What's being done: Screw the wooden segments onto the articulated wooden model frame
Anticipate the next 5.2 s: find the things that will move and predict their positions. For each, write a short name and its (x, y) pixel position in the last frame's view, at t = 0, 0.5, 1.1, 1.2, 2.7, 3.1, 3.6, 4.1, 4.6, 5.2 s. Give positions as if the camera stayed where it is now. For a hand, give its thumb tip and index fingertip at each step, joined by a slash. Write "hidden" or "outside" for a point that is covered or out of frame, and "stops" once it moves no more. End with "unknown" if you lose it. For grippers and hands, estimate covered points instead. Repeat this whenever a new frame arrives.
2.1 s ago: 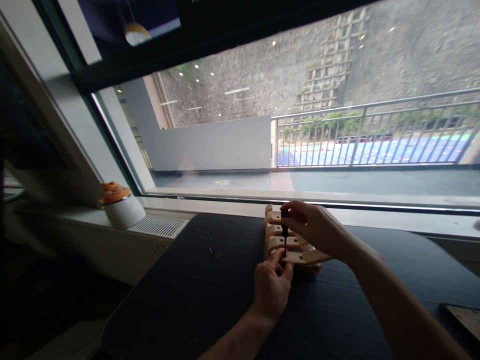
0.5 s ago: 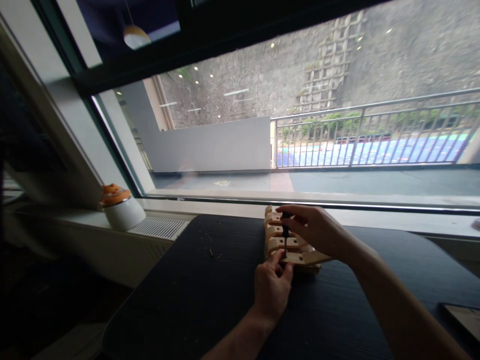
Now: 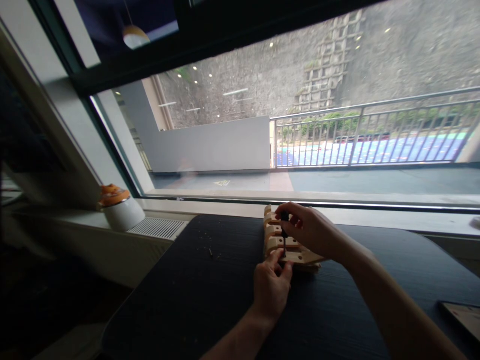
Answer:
left hand: (290, 260)/(287, 251) (289, 260)/(286, 251) (290, 261)/(287, 251) (290, 261)/(286, 251) (289, 261)/(287, 251) (290, 260)/(287, 251) (289, 260)/(287, 251) (288, 262)/(286, 250) (284, 264)/(284, 248) (279, 264)/(284, 247)

